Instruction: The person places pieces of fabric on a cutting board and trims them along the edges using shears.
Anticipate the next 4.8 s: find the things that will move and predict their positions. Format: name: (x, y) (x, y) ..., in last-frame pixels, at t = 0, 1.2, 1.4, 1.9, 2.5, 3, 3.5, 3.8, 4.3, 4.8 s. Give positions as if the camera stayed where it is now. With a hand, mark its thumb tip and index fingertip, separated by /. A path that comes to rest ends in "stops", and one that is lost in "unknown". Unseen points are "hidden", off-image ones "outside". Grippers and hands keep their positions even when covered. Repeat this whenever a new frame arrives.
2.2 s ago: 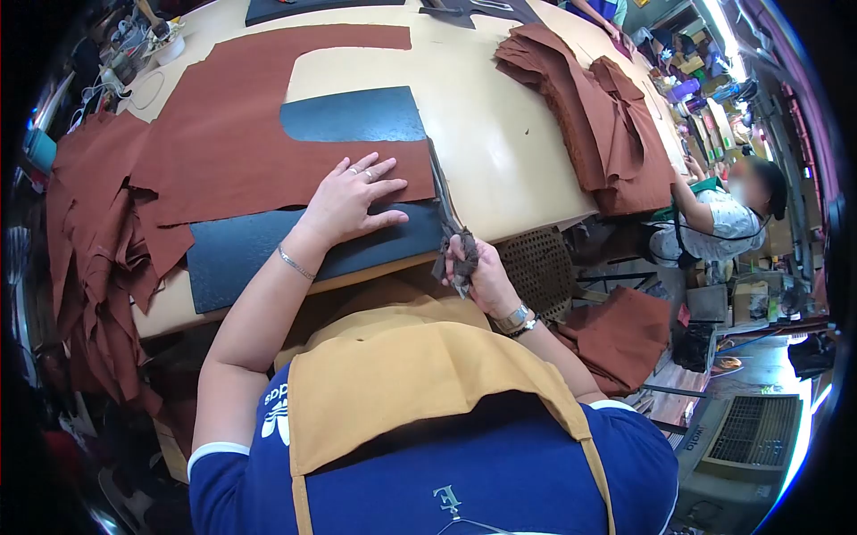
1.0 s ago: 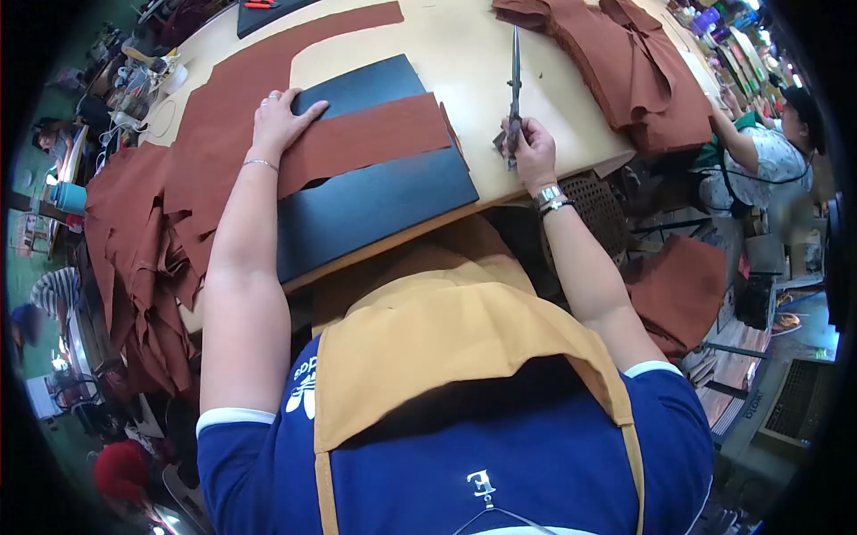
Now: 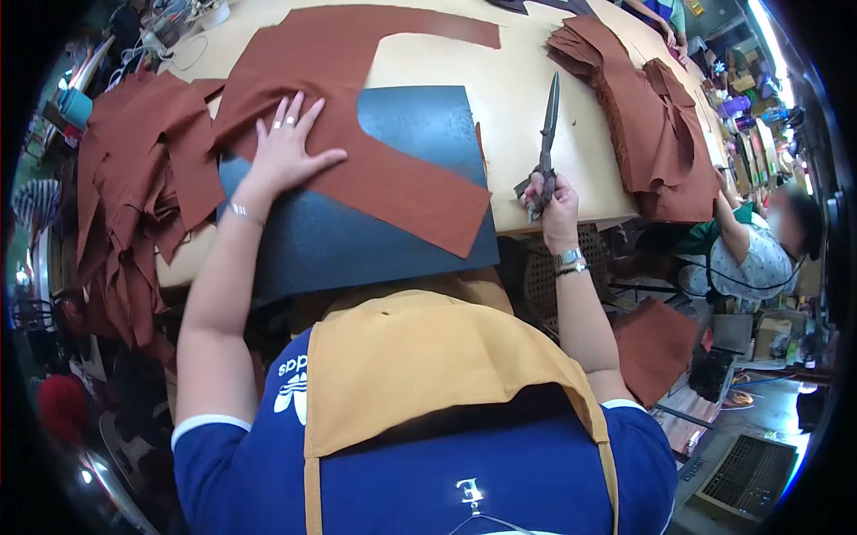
large metal shears: (545, 154) (506, 232) (498, 232) (509, 245) (493, 244) (494, 246) (488, 249) (484, 247) (477, 243) (456, 228)
U-shaped rust-brown fabric piece: (305, 91) (289, 117) (289, 117) (293, 109) (300, 111) (301, 113) (303, 115) (295, 113) (291, 113) (285, 108)
left hand: (339, 158)/(316, 102) (393, 234)/(384, 196) (393, 242)/(365, 178) (388, 246)/(396, 214) (404, 275)/(405, 223) unknown
right hand: (534, 176)/(534, 179) (549, 256)/(543, 261) (532, 252)/(533, 258) (555, 265)/(549, 276) (528, 260)/(528, 273) (528, 279)/(537, 281) (511, 278)/(520, 276) (514, 279)/(521, 280) (504, 274)/(515, 277) (481, 254)/(495, 259)

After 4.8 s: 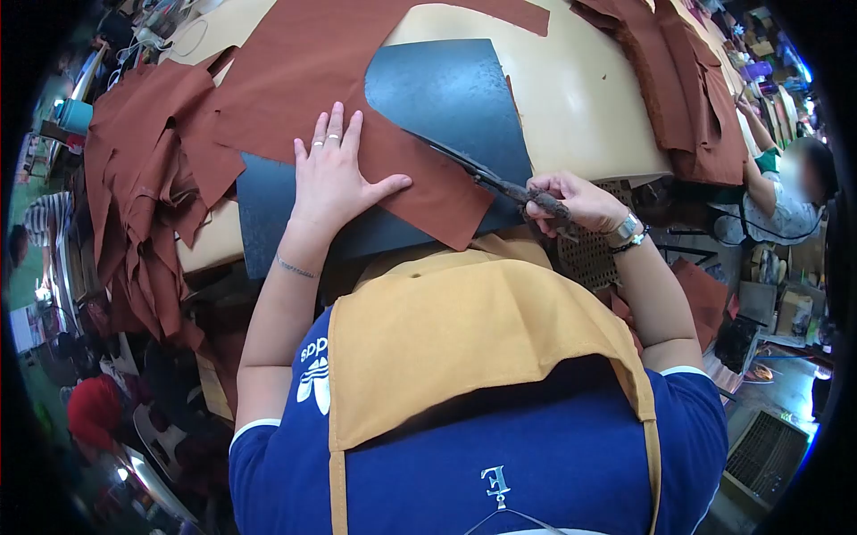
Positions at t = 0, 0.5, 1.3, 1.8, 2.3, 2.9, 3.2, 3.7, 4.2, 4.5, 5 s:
large metal shears: (498, 183) (488, 173) (487, 168) (489, 172) (483, 170) (474, 173) (483, 180) (462, 175) (463, 186) (467, 191) (477, 194)
U-shaped rust-brown fabric piece: (301, 70) (302, 72) (296, 75) (300, 73) (303, 71) (310, 72) (313, 71) (319, 61) (325, 67) (329, 71) (340, 66)
left hand: (404, 184)/(351, 111) (384, 169)/(328, 105) (379, 172)/(319, 107) unknown
right hand: (526, 210)/(540, 215) (516, 198)/(530, 204) (521, 185)/(528, 193) (523, 195)/(535, 202) (516, 193)/(529, 198) (503, 195)/(516, 200) (512, 208)/(525, 213) (486, 193)/(501, 204) (485, 204)/(494, 218) (484, 211)/(491, 225) (495, 213)/(501, 226)

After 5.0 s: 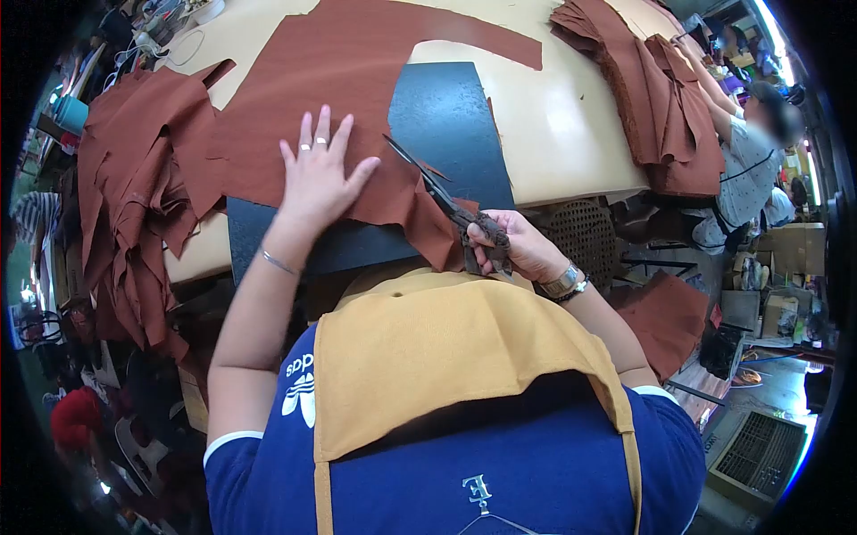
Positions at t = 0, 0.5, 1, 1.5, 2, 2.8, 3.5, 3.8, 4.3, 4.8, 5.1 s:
large metal shears: (453, 209) (448, 203) (452, 202) (457, 199) (453, 186) (456, 181) (456, 172) stops
U-shaped rust-brown fabric piece: (328, 87) (320, 86) (324, 92) (328, 98) (318, 88) hidden hidden hidden hidden hidden (321, 122)
right hand: (469, 227)/(475, 239) (461, 220)/(463, 233) (463, 219)/(465, 232) (467, 216)/(469, 231) (461, 200)/(466, 220) (461, 194)/(465, 212) (461, 174)/(464, 197) (463, 188)/(466, 205) (461, 181)/(462, 201) (459, 177)/(463, 197) (462, 185)/(465, 202)

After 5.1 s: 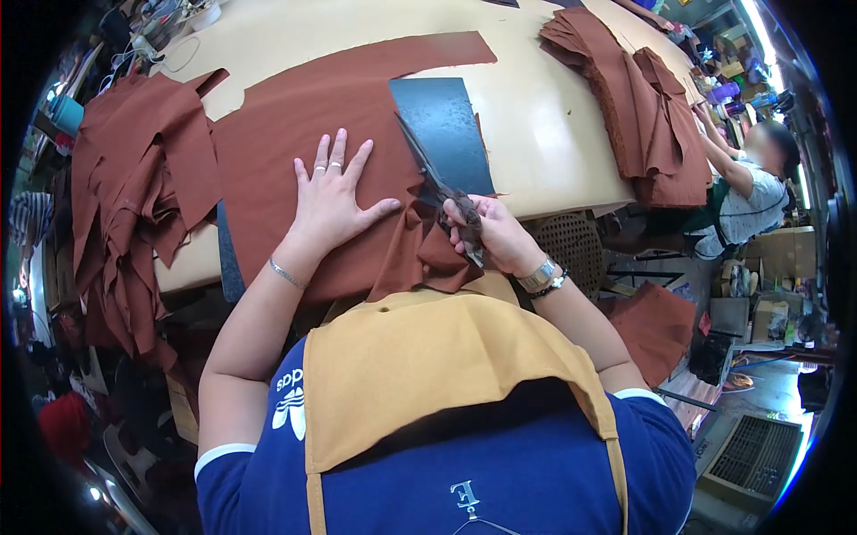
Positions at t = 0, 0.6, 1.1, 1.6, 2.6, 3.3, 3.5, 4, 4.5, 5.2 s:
U-shaped rust-brown fabric piece: (311, 136) (326, 161) hidden hidden (335, 173) (343, 173) (348, 182) (345, 187) (352, 196) (363, 209)
left hand: (391, 205)/(366, 143) (370, 178)/(354, 116) unknown

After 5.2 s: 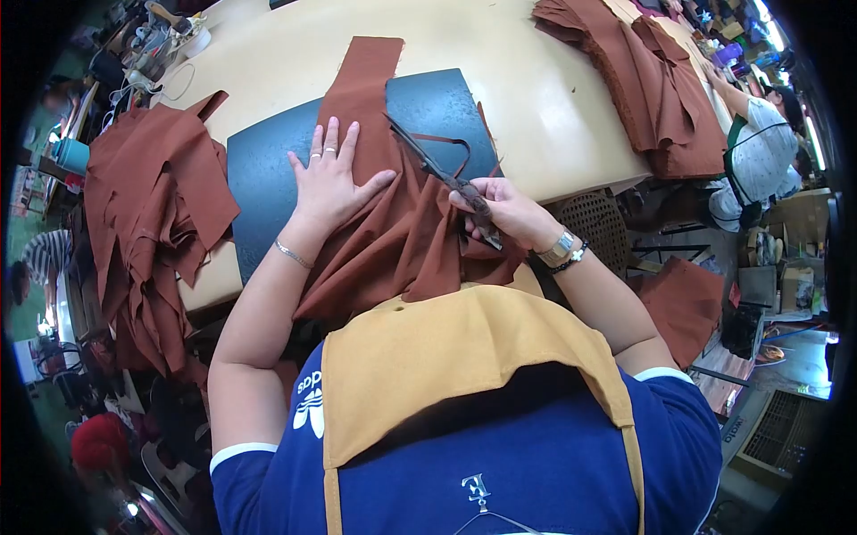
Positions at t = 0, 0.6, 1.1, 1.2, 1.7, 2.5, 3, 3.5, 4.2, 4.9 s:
large metal shears: (450, 181) (450, 180) (453, 178) (451, 176) (450, 181) (445, 177) (442, 179) (440, 179) (505, 166) (530, 206)
U-shaped rust-brown fabric piece: (375, 211) (373, 201) (376, 210) (376, 210) (377, 209) (389, 222) (398, 227) (404, 228) (396, 205) (422, 237)
left hand: (384, 173)/(351, 125) (377, 155)/(363, 99) (385, 162)/(358, 104) unknown
right hand: (452, 195)/(463, 209) (450, 194)/(461, 206) (456, 187)/(463, 206) (455, 185)/(463, 203) (452, 195)/(462, 208) (446, 187)/(452, 203) (443, 188)/(445, 203) (438, 183)/(436, 201) (509, 174)/(502, 187) (557, 216)/(543, 234)

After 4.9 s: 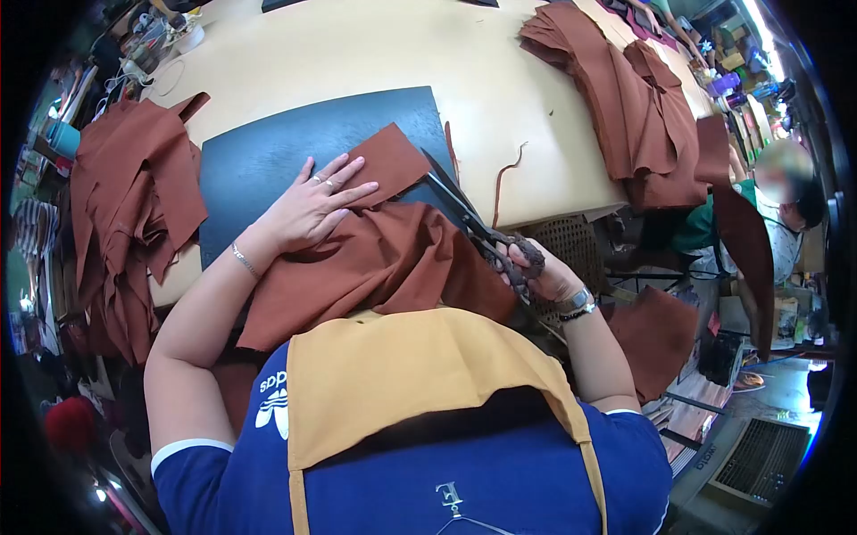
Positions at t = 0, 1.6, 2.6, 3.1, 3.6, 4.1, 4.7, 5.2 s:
large metal shears: (485, 233) (474, 213) (463, 194) (490, 168) (544, 142) (537, 138) (557, 141) (548, 135)
U-shaped rust-brown fabric piece: (375, 257) hidden (365, 254) (371, 260) (307, 208) (343, 199) (162, 73) (109, 195)
right hand: (510, 244)/(497, 261) (483, 229)/(488, 237) (473, 213)/(479, 222) (499, 186)/(500, 191) (535, 159)/(532, 161) (530, 161)/(527, 163) (551, 152)/(541, 155) (538, 152)/(529, 154)

